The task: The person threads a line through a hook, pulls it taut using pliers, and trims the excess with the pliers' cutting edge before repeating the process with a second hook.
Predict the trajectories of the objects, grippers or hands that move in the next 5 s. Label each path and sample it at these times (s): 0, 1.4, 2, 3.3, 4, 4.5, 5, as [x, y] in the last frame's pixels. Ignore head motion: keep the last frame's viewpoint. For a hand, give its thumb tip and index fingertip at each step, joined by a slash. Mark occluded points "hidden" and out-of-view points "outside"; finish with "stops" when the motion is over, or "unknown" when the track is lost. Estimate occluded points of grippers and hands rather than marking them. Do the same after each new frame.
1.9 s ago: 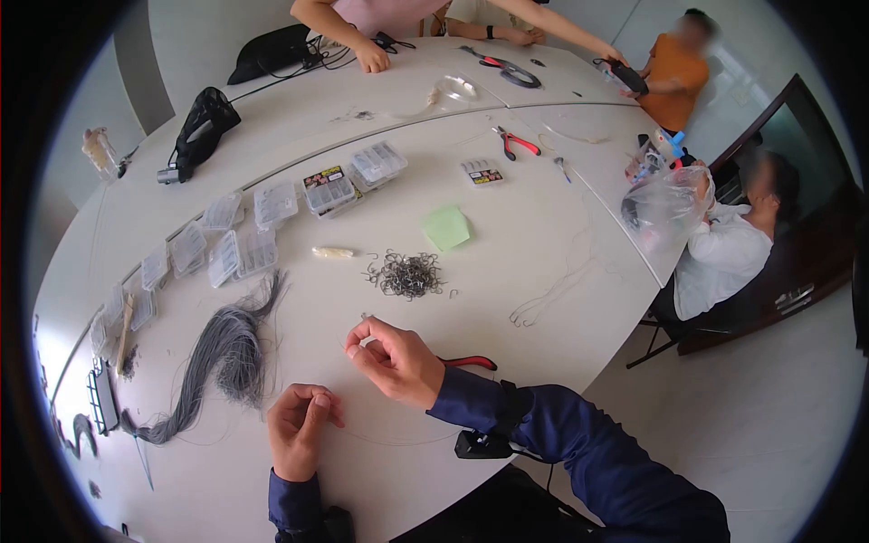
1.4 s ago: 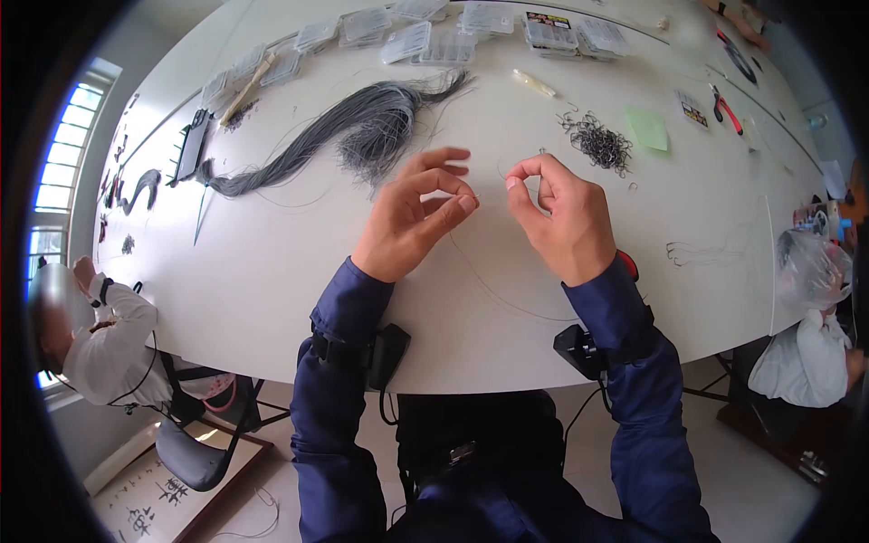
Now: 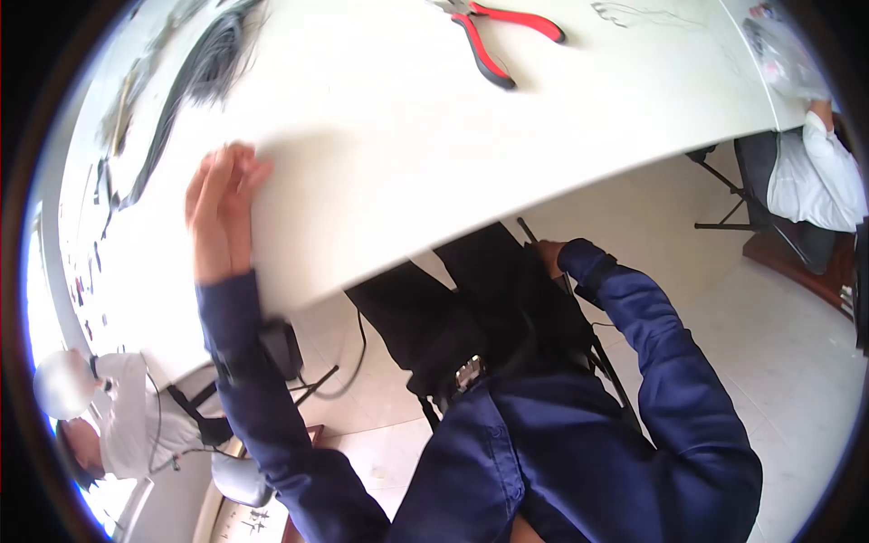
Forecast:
thin gray fishing line: hidden [384, 130] [367, 151] [327, 81] [346, 95] stops
left hand: [219, 164]/[235, 156] [233, 154]/[246, 151] [237, 150]/[255, 145] [279, 31]/[289, 34] [302, 43]/[300, 44] [306, 50]/[304, 45] [302, 44]/[301, 40]
right hand: [539, 278]/[526, 257] [555, 241]/[556, 217] [549, 355]/[515, 321] [305, 1]/[328, 26] [323, 10]/[332, 21] [331, 20]/[344, 32] [324, 24]/[341, 31]

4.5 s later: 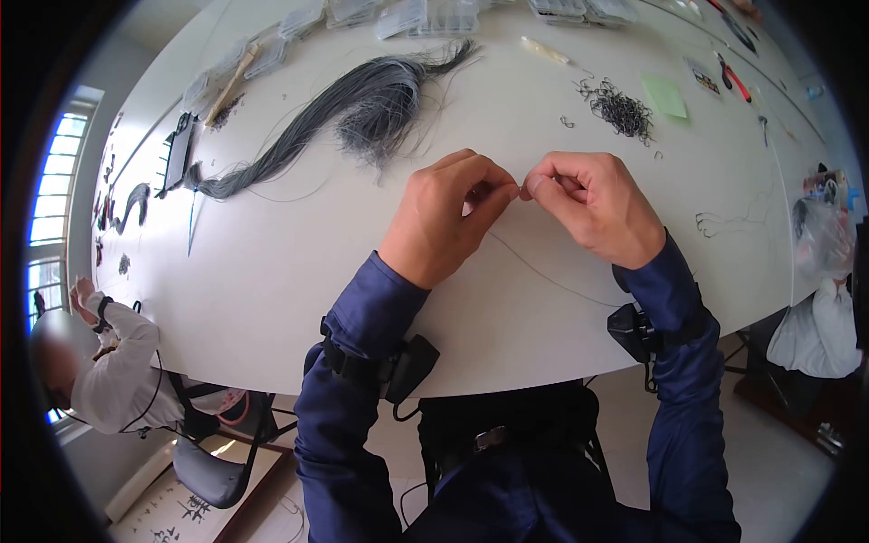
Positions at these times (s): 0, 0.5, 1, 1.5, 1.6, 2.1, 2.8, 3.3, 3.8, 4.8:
left hand: [504, 194]/[502, 186] [506, 189]/[504, 183] [504, 186]/[498, 184] [508, 184]/[499, 181] [506, 184]/[498, 181] [509, 181]/[500, 179] [508, 180]/[499, 176] [505, 178]/[496, 176] [509, 177]/[504, 161] [508, 183]/[501, 173]
right hand: [540, 184]/[540, 196] [533, 185]/[537, 193] [540, 174]/[538, 181] [533, 172]/[537, 178] [538, 159]/[539, 166] [531, 155]/[528, 162] [528, 164]/[526, 171] [529, 167]/[529, 174] [527, 169]/[531, 179] [524, 169]/[523, 181]

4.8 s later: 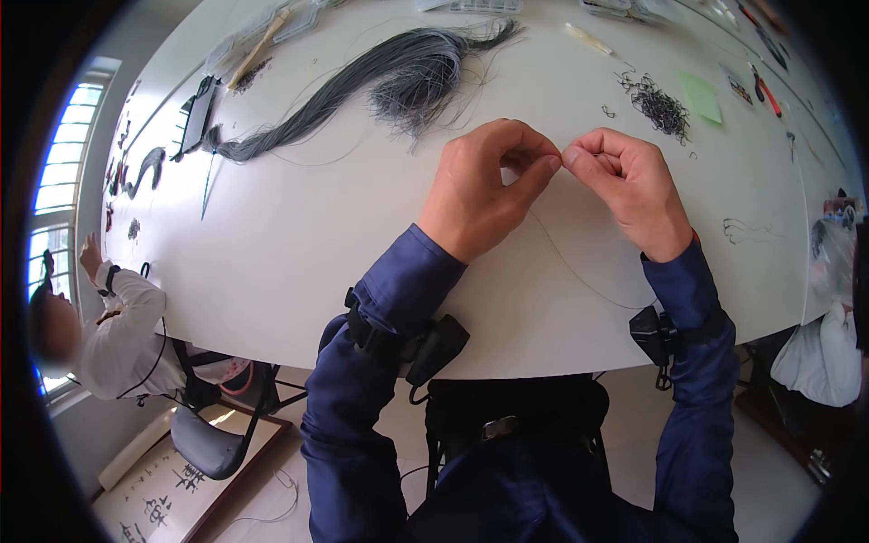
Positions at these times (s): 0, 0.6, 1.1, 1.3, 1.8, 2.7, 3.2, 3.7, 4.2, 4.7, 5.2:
thin gray fishing line: [559, 255] [557, 256] [558, 260] [558, 260] [560, 260] [551, 250] [561, 276] [560, 274] [561, 270] [559, 255] [563, 264]
small metal fishing hook: hidden [563, 148] [561, 146] [562, 147] [563, 149] [546, 140] [574, 170] [568, 159] [562, 147] [555, 136] [568, 154]
left hand: [552, 164]/[544, 154] [553, 149]/[546, 159] [550, 143]/[549, 154] [553, 146]/[552, 158] [553, 146]/[552, 158] [539, 142]/[531, 147] [563, 176]/[555, 168] [568, 166]/[557, 161] [560, 161]/[555, 156] [542, 145]/[535, 143] [551, 160]/[550, 151]
right hand: [568, 152]/[565, 164] [583, 144]/[577, 152] [584, 143]/[566, 153] [587, 140]/[568, 149] [587, 140]/[570, 152] [576, 178]/[581, 170] [588, 156]/[586, 157] [582, 149]/[575, 157] [575, 158]/[569, 164] [576, 180]/[575, 167] [596, 168]/[595, 161]

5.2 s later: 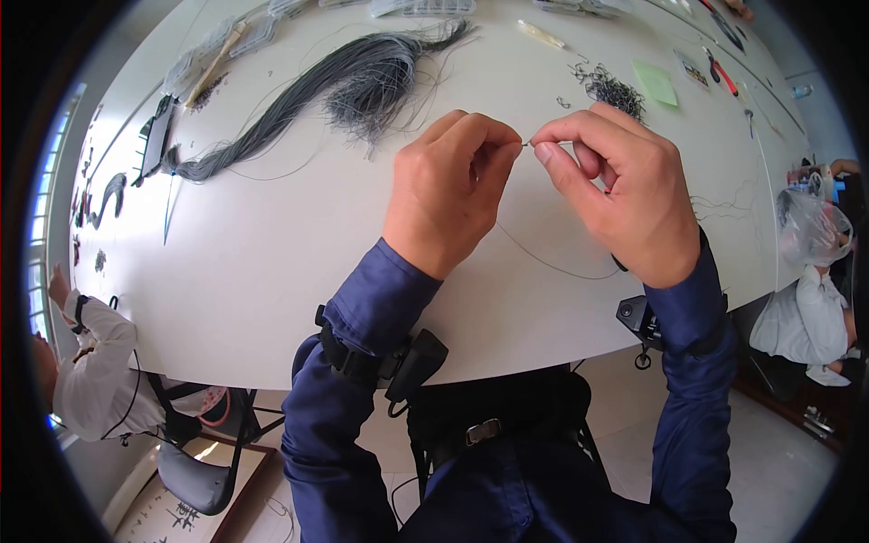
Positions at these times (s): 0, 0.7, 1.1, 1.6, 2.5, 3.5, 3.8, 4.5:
small metal fishing hook: [525, 144] [524, 137] [524, 133] [549, 161] [538, 151] [533, 137] hidden hidden
left hand: [509, 151]/[507, 143] [529, 162]/[524, 155] [508, 143]/[503, 139] [530, 165]/[525, 159] [525, 158]/[518, 152] [515, 151]/[510, 144] [529, 162]/[522, 154] [530, 158]/[521, 150]
right hand: [555, 154]/[553, 147] [537, 140]/[530, 146] [535, 177]/[535, 177] [549, 130]/[553, 137] [563, 157]/[570, 154] [548, 178]/[546, 171] [565, 151]/[569, 148] [537, 162]/[528, 162]

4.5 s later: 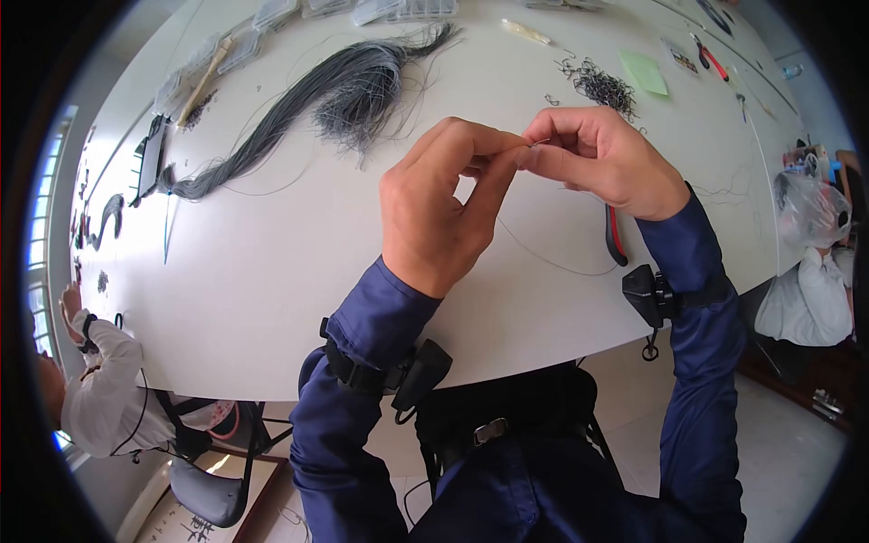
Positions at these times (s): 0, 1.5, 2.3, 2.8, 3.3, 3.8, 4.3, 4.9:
thin gray fishing line: [532, 252] [531, 253] [524, 234] [539, 259] [530, 243] [539, 261] [530, 245] [536, 256]
small metal fishing hook: hidden [529, 142] [518, 136] [547, 161] [524, 140] [549, 160] [526, 141] [544, 154]
left hand: [517, 159]/[507, 152] [514, 152]/[509, 146] [502, 147]/[493, 144] [526, 170]/[520, 164] [505, 153]/[497, 146] [527, 166]/[520, 161] [508, 153]/[500, 149] [522, 164]/[515, 158]
right hand: [524, 163]/[517, 163] [545, 132]/[521, 122] [544, 179]/[543, 180] [540, 130]/[542, 130] [537, 184]/[536, 168] [537, 122]/[537, 127] [541, 183]/[540, 181] [528, 125]/[527, 131]

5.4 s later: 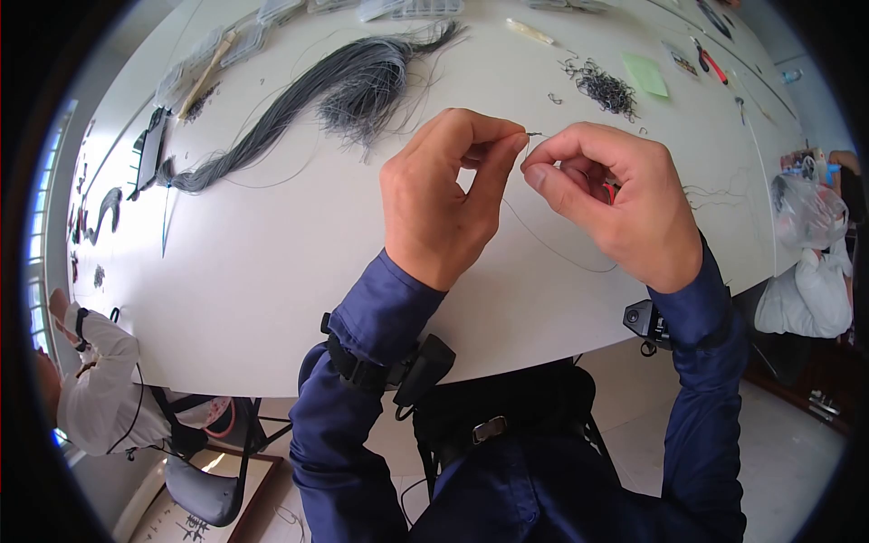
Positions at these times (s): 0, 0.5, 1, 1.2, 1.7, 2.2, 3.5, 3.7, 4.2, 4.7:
thin gray fishing line: [538, 240] [548, 247] [547, 237] [549, 233] [549, 237] [549, 235] [520, 203] [511, 169] [541, 148] [537, 177]
small metal fishing hook: [534, 133] [552, 152] [550, 145] [548, 144] [527, 128] [523, 127] [529, 137] [492, 122] [502, 132] [491, 116]
left hand: [515, 145]/[507, 141] [527, 159]/[525, 155] [519, 155]/[520, 149] [527, 155]/[515, 148] [516, 145]/[502, 138] [512, 142]/[499, 134] [512, 141]/[523, 136] [468, 121]/[489, 123] [481, 132]/[497, 142] [465, 122]/[490, 124]
right hand: [543, 177]/[543, 177] [569, 136]/[566, 133] [525, 118]/[522, 121] [527, 129]/[521, 131] [529, 151]/[533, 155] [531, 164]/[531, 170] [538, 209]/[551, 153] [534, 203]/[526, 199] [577, 162]/[570, 183] [558, 206]/[554, 217]

